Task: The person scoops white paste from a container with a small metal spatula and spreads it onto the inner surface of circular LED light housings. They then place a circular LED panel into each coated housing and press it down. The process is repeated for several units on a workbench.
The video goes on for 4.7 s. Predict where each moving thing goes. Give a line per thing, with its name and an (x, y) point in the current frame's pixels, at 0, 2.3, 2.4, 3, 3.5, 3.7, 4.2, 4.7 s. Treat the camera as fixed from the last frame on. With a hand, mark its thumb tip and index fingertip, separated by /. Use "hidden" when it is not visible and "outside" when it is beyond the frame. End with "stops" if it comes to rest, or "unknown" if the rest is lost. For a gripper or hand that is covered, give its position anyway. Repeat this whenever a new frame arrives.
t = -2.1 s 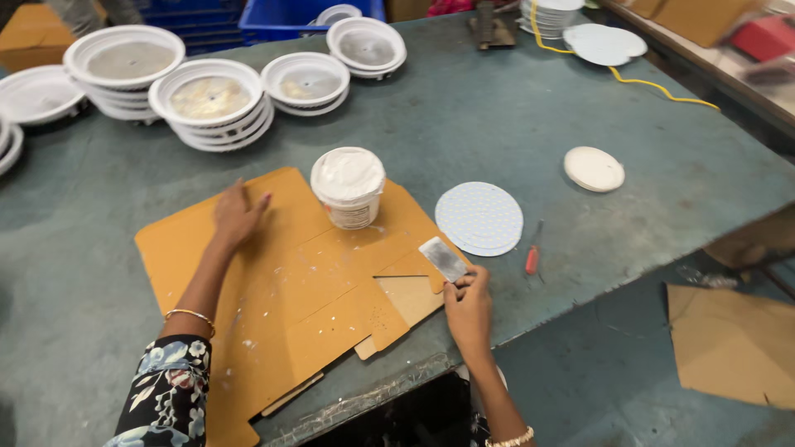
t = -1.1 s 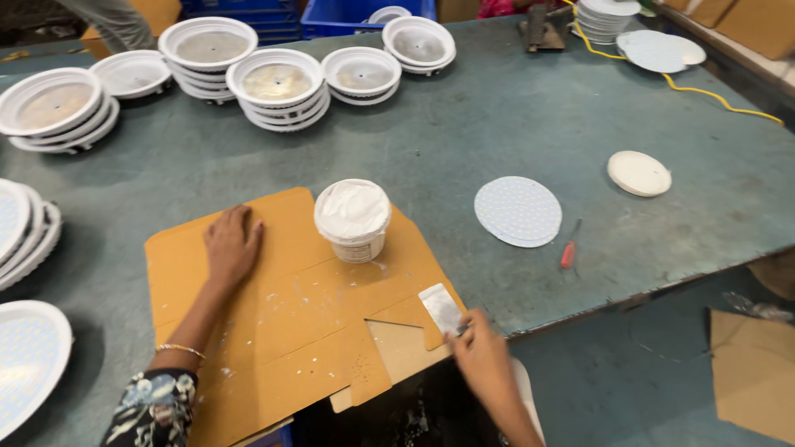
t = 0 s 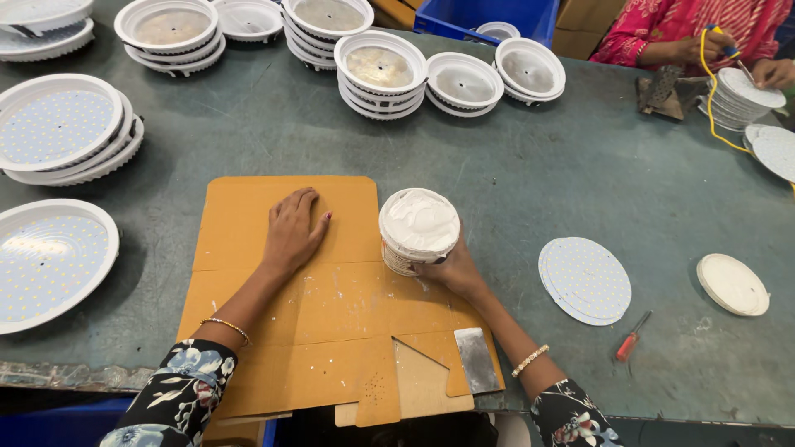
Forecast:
white paste tub: (417, 231) (530, 251) stops
small metal spatula: (477, 360) (477, 360) (477, 360) (475, 389) (468, 371) (468, 369) (472, 371) (475, 373)
round white light housing: (166, 24) outside (339, 8) (305, 130) (290, 125) (294, 125) (290, 114) (343, 333)
stack of white light housings: (178, 56) (308, 6) (331, 47) (279, 156) stops
left hand: (327, 214)/(313, 193) (358, 60)/(348, 29) (386, 106)/(377, 72) (265, 116)/(231, 95) (243, 131)/(232, 120) (253, 128)/(244, 120) (255, 89)/(251, 89) (283, 329)/(282, 296)

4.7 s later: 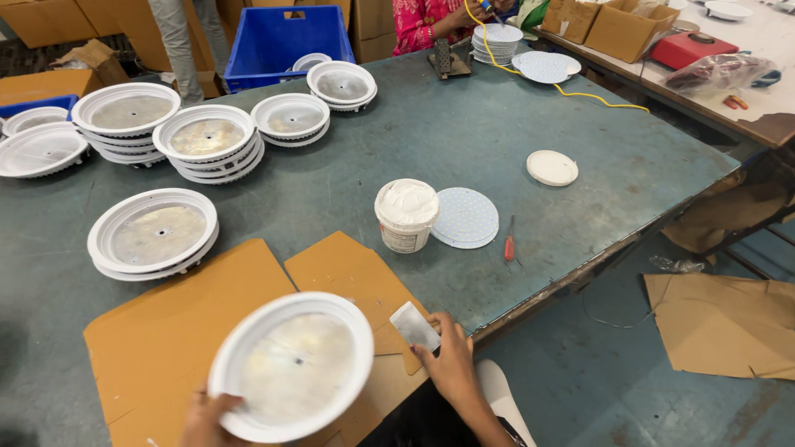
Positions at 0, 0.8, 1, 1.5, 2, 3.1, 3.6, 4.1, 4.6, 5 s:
small metal spatula: (415, 328) (403, 193) (404, 198) (407, 197) (397, 196) (376, 233) (321, 322) (363, 303) (345, 314) (339, 383)
round white light housing: (293, 365) (332, 360) (333, 358) (332, 355) (310, 339) (318, 343) (320, 346) (337, 352) (342, 344) (344, 335)
left hand: (232, 393)/(217, 367) (284, 367)/(288, 344) (282, 368)/(290, 333) (277, 366)/(285, 325) (265, 370)/(252, 317) (255, 326)/(266, 307) (261, 331)/(269, 310) (299, 336)/(296, 311) (308, 321)/(308, 299) (300, 306)/(305, 289)
right hand: (415, 347)/(432, 319) (405, 190)/(397, 184) (404, 196)/(396, 188) (400, 192)/(396, 182) (388, 189)/(389, 178) (388, 239)/(376, 227) (348, 363)/(320, 337) (363, 295)/(365, 305) (334, 327)/(325, 308) (357, 387)/(317, 376)

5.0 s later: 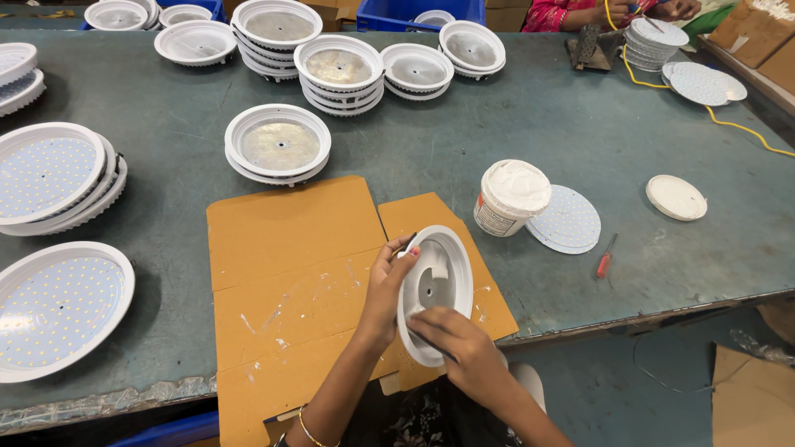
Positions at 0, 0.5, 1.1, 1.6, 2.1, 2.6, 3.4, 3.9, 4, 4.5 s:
small metal spatula: (426, 335) (457, 291) (455, 347) (453, 301) (452, 274) (470, 276) (449, 297) (435, 332) (450, 290) (455, 321)
round white light housing: (434, 294) (437, 296) (447, 301) (440, 306) (441, 309) (456, 310) (448, 300) (443, 296) stops
left hand: (414, 254)/(415, 240) (420, 256)/(416, 240) (442, 278)/(428, 252) (419, 274)/(414, 253) (417, 277)/(410, 256) (430, 276)/(424, 256) (421, 258)/(421, 244) stops
right hand: (444, 345)/(414, 322) (470, 306)/(455, 283) (450, 348)/(448, 343) (466, 320)/(449, 297) (458, 282)/(451, 263) (464, 274)/(467, 276) (462, 319)/(442, 297) (458, 341)/(441, 317) (464, 306)/(451, 286) (460, 331)/(450, 307)

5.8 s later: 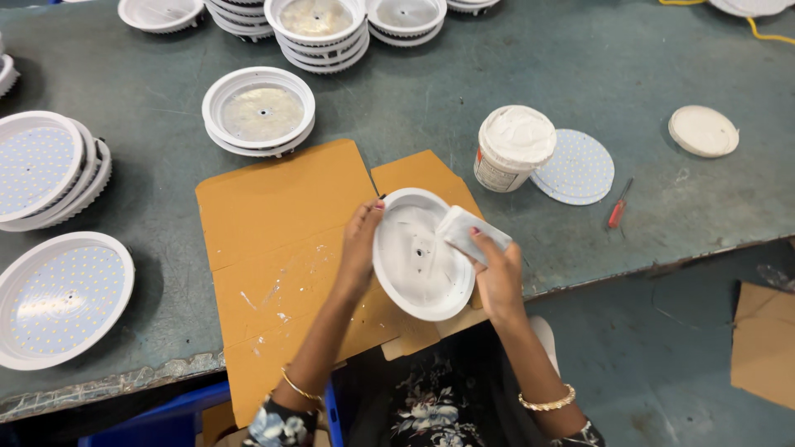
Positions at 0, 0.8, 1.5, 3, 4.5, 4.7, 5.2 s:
small metal spatula: (472, 235) (494, 252) (666, 237) (479, 255) hidden hidden (464, 252)
round LED panel: (575, 166) (575, 166) (575, 166) (431, 219) (519, 243) (455, 216) (330, 285)
red-handled screwdriver: (617, 210) (617, 210) (617, 210) (617, 210) (589, 294) (593, 268) (561, 229)
left hand: (380, 207)/(387, 200) (240, 341)/(221, 348) (609, 212)/(580, 166) (404, 214)/(393, 189) (502, 249)/(489, 232) (430, 225)/(424, 207) (285, 299)/(287, 268)
right hand: (475, 237)/(463, 232) (493, 250)/(483, 244) (663, 238)/(658, 232) (471, 243)/(472, 240) (589, 296)/(581, 271) (587, 259)/(585, 242) (456, 338)/(455, 321)

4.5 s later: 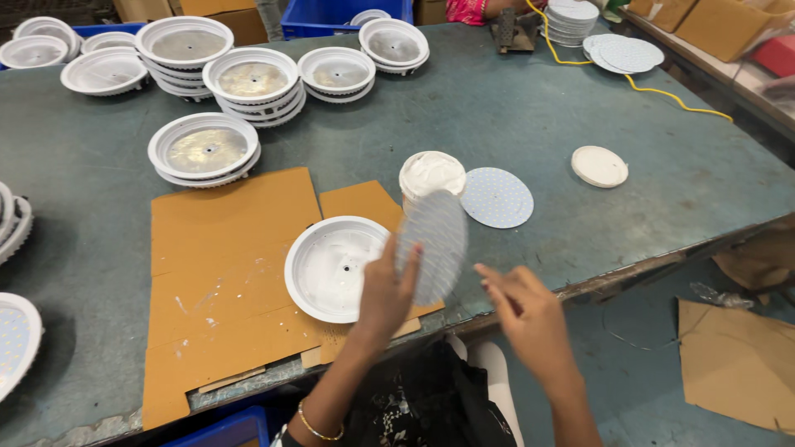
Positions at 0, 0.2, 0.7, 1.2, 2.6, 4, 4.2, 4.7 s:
round LED panel: (431, 246) (374, 226) (262, 301) (206, 340) (336, 265) (295, 264) (249, 263) (244, 225)
red-handled screwdriver: (499, 288) (511, 271) (485, 243) stops
left hand: (415, 251)/(406, 239) (350, 233)/(347, 221) (213, 312)/(219, 286) (147, 353)/(159, 324) (277, 266)/(288, 244) (206, 265)/(273, 226) (163, 276)/(225, 227) (163, 235)/(225, 189)
right hand: (494, 287)/(486, 265) (501, 261)/(498, 246) (406, 358)/(406, 343) (379, 305)/(389, 297) (385, 285)/(380, 269) (355, 319)/(333, 294) (409, 260)/(423, 236) (392, 261)/(395, 260)

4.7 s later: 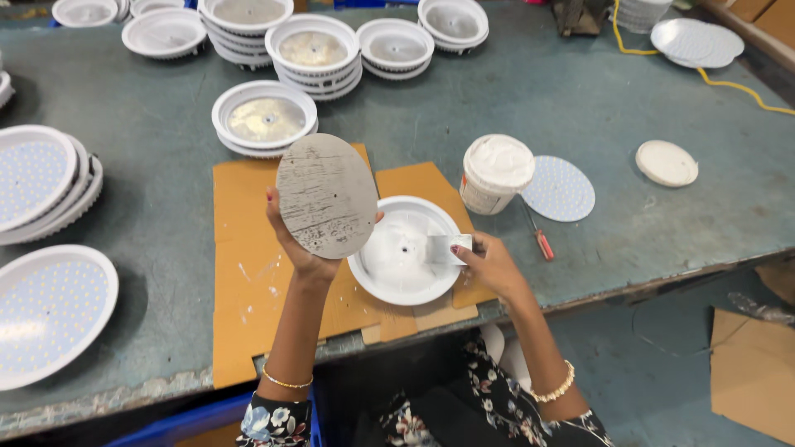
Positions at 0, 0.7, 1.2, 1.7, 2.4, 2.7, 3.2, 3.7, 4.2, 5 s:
small metal spatula: (450, 250) (497, 149) (490, 146) (493, 146) (484, 138) (492, 147) (495, 151) (505, 142) (369, 194) (390, 165)
round LED panel: (327, 196) (358, 187) (359, 189) (365, 194) (373, 195) (372, 196) (374, 196) (376, 199) (378, 205) (385, 204)
left hand: (263, 199)/(314, 159) (298, 187)/(342, 162) (302, 184)/(349, 161) (311, 185)/(360, 167) (321, 183)/(368, 168) (320, 183)/(367, 168) (323, 182)/(369, 168) (324, 182)/(374, 170) (335, 193)/(379, 178) (342, 194)/(386, 182)
right hand: (457, 245)/(458, 245) (497, 149)/(490, 143) (485, 149)/(478, 135) (489, 140)/(501, 133) (486, 137)/(497, 123) (494, 144)/(505, 135) (500, 147)/(511, 140) (513, 131)/(521, 132) (392, 209)/(381, 171) (404, 174)/(393, 154)

